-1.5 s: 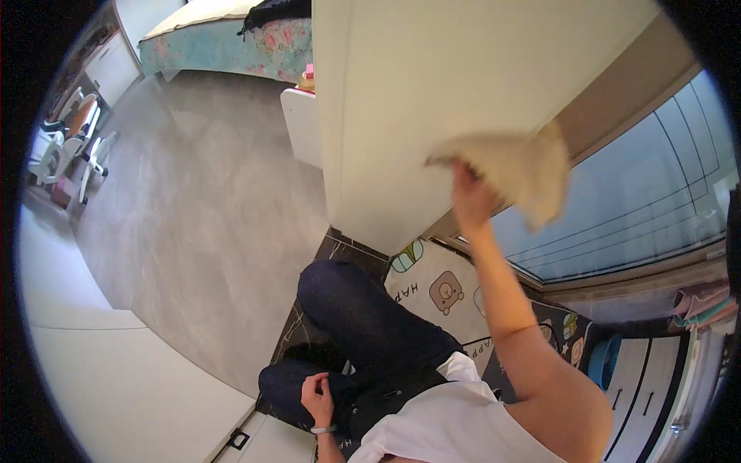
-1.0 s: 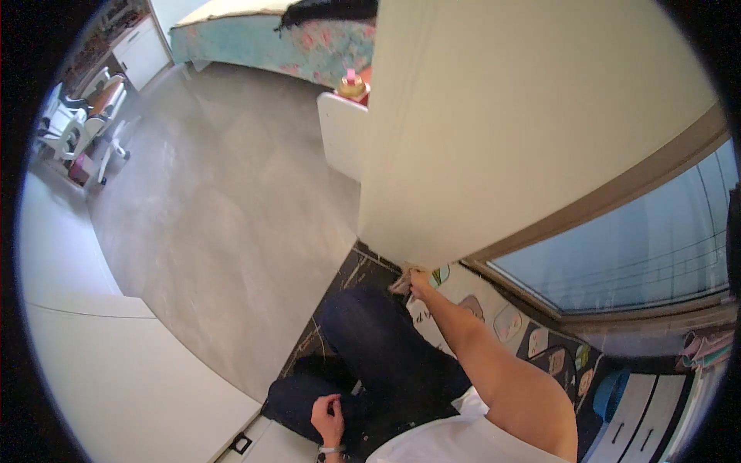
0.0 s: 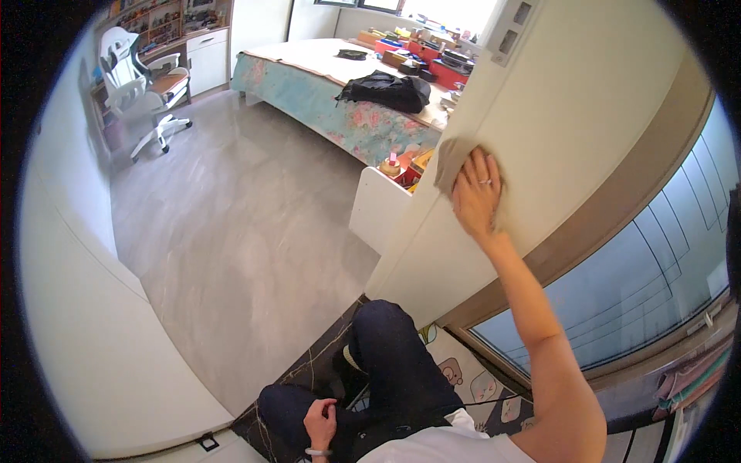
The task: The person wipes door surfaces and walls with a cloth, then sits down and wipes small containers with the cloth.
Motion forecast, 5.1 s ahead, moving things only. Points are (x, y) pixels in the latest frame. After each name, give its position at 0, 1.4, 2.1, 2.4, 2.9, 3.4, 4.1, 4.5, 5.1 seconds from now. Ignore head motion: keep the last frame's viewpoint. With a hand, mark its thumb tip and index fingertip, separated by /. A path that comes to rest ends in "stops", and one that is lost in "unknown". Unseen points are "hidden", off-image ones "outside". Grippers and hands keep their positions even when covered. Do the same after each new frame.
beige cleaning cloth: (463, 169) (516, 263) (447, 311) (374, 341) (398, 233) (553, 10) hidden hidden hidden
left hand: (332, 405)/(333, 403) (333, 408)/(334, 407) (327, 419)/(328, 417) (324, 421)/(325, 418) (350, 424)/(345, 423) (392, 420)/(386, 418) unknown
right hand: (461, 171)/(459, 151) (492, 269)/(497, 260) (439, 307)/(440, 304) (398, 330)/(399, 335) (425, 236)/(417, 233) (603, 25)/(578, 8) unknown

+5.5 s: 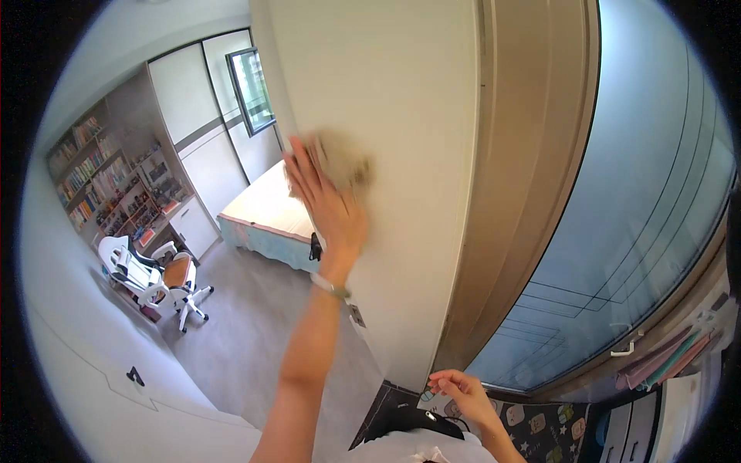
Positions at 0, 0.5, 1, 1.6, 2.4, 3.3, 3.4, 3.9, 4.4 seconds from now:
beige cleaning cloth: (339, 166) (376, 102) (330, 16) (314, 45) (438, 352) (439, 249) (438, 237) (410, 120) (432, 295)
left hand: (361, 174)/(323, 139) (385, 126)/(398, 61) (355, 42)/outside (364, 17)/outside (424, 360)/(437, 342) (378, 360)/(395, 352) (375, 360)/(390, 354) (375, 352)/(390, 349) (373, 355)/(387, 354)
right hand: (443, 380)/(434, 380) (444, 372)/(433, 371) (447, 372)/(437, 371) (446, 366)/(436, 364) (448, 373)/(456, 350) (411, 289)/(406, 287) (412, 276)/(407, 263) (419, 165)/(416, 124) (408, 324)/(411, 304)

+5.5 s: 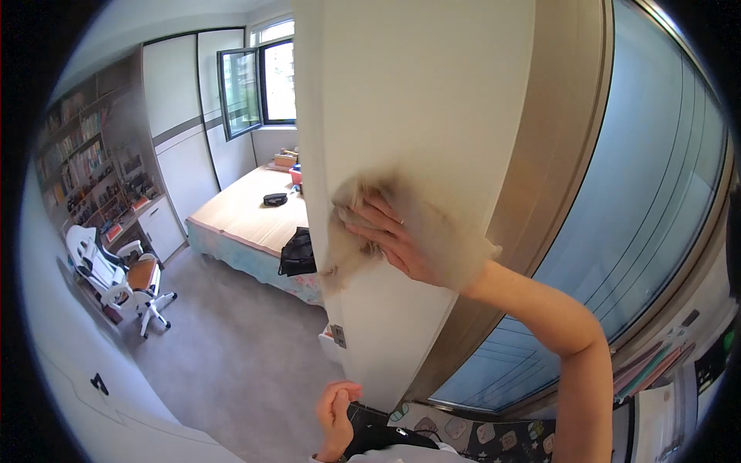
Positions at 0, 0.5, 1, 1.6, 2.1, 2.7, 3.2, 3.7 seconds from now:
beige cleaning cloth: (399, 226) (347, 95) (371, 4) outside outside (388, 345) (423, 324) (401, 258)
left hand: (342, 391)/(355, 389) (319, 403)/(336, 403) (318, 407)/(336, 407) (309, 400)/(327, 401) (322, 398)/(338, 399) (316, 409)/(334, 411) (319, 406)/(333, 405) (331, 412)/(344, 409)
right hand: (386, 224)/(352, 194) (329, 125)/(309, 108) (341, 58)/(316, 41) outside (441, 37)/(416, 6) (368, 336)/(364, 329) (418, 330)/(412, 317) (395, 302)/(387, 281)

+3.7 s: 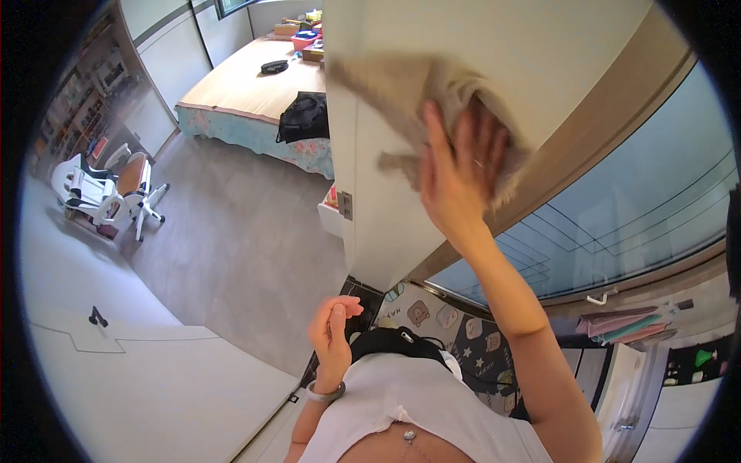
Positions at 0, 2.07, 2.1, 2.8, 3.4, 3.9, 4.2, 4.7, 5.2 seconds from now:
beige cleaning cloth: (446, 116) (498, 193) (520, 176) (582, 80) (502, 134) hidden hidden hidden hidden
left hand: (339, 305)/(354, 301) (355, 278)/(367, 279) (359, 276)/(371, 278) (370, 272)/(381, 272) (373, 273)/(383, 273) (378, 275)/(386, 276) (379, 277)/(388, 276) (365, 279)/(377, 274) (330, 282)/(346, 276)
right hand: (429, 169)/(426, 140) (510, 209)/(516, 188) (529, 194)/(538, 172) (579, 93)/(594, 62) (477, 156)/(518, 109) unknown

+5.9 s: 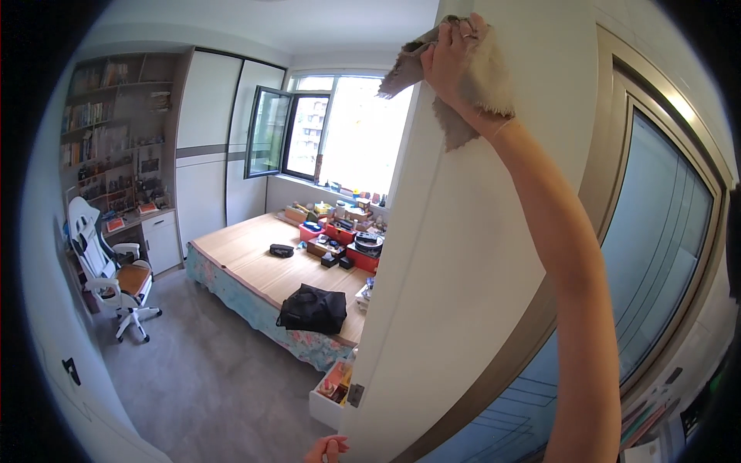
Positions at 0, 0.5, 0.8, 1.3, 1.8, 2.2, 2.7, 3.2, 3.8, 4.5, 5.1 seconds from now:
beige cleaning cloth: (463, 79) (451, 129) (470, 64) (512, 66) (442, 326) (413, 412) (407, 428) (398, 414) (380, 414) (448, 382) (507, 204)
left hand: (332, 442)/(342, 442) (333, 444)/(343, 444) (349, 438)/(358, 437) (362, 433)/(369, 431) (359, 444)/(367, 446) (375, 455)/(384, 456) (396, 431)/(399, 414) (399, 418)/(403, 413) (373, 414)/(386, 414) (446, 386)/(473, 386) (517, 216)/(537, 193)
right hand: (445, 72)/(441, 43) (413, 99)/(422, 72) (435, 41)/(447, 24) (486, 41)/(492, 18) (455, 316)/(441, 288) (405, 405)/(387, 396) (431, 439)/(409, 428) outside (417, 457)/(402, 453) (410, 452)/(397, 447) (409, 437)/(395, 434)

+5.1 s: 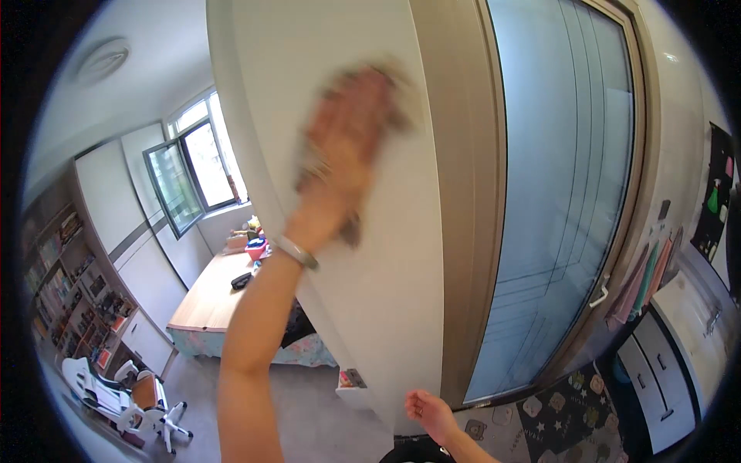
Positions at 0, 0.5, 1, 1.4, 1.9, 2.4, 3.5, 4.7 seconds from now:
beige cleaning cloth: (357, 125) (256, 71) (219, 65) (235, 110) (233, 105) (291, 221) (346, 251) (311, 241)
left hand: (376, 131)/(384, 94) (279, 49)/(280, 20) (227, 21)/(229, 18) (229, 83)/(233, 67) (235, 73)/(234, 54) (328, 254)/(292, 210) (330, 399)/(343, 372) (290, 417)/(309, 422)
right hand: (423, 393)/(408, 395) (414, 384)/(403, 389) (415, 380)/(406, 383) (406, 381)/(398, 384) (405, 391)/(397, 395) (409, 400)/(400, 407) (372, 262)/(354, 226) (324, 278)/(311, 258)

